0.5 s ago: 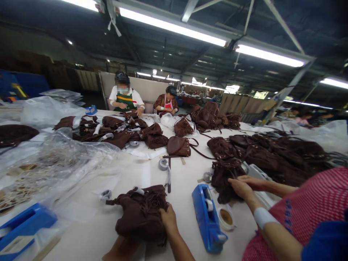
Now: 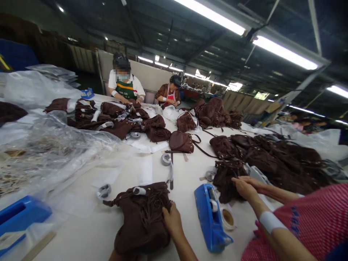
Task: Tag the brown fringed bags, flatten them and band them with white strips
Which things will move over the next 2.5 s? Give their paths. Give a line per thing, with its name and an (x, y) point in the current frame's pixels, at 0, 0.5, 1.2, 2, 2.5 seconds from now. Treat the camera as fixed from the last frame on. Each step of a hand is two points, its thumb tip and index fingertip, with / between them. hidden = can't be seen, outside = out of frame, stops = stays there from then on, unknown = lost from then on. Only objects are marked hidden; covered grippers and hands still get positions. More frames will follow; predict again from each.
right hand: (164, 209)/(165, 205) (143, 207)/(146, 187) (147, 201)/(142, 196) (153, 205)/(140, 198) (155, 196)/(149, 193)

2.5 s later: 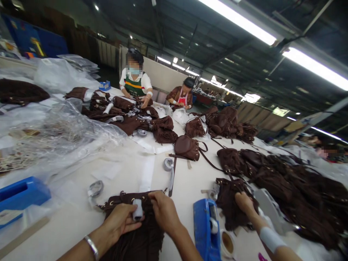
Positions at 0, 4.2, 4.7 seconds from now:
brown fringed bag: (135, 229) (168, 191) (153, 211)
right hand: (153, 203)/(147, 198) (171, 194)/(167, 187) unknown

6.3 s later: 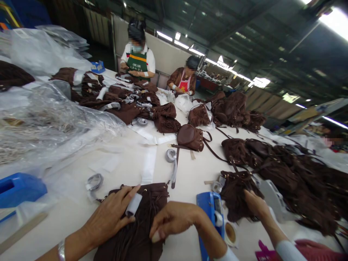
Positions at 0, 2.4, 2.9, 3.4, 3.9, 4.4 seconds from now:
brown fringed bag: (136, 226) (132, 234) (132, 226) (128, 235) (134, 218) (135, 212)
left hand: (129, 211)/(138, 189) outside outside/(133, 253) outside/(70, 250) (110, 240)/(125, 227) (149, 173)/(143, 176)
right hand: (155, 229)/(150, 230) (152, 250)/(140, 245) outside/(135, 245) (139, 236)/(137, 213) (146, 208)/(139, 200) (144, 217)/(143, 202)

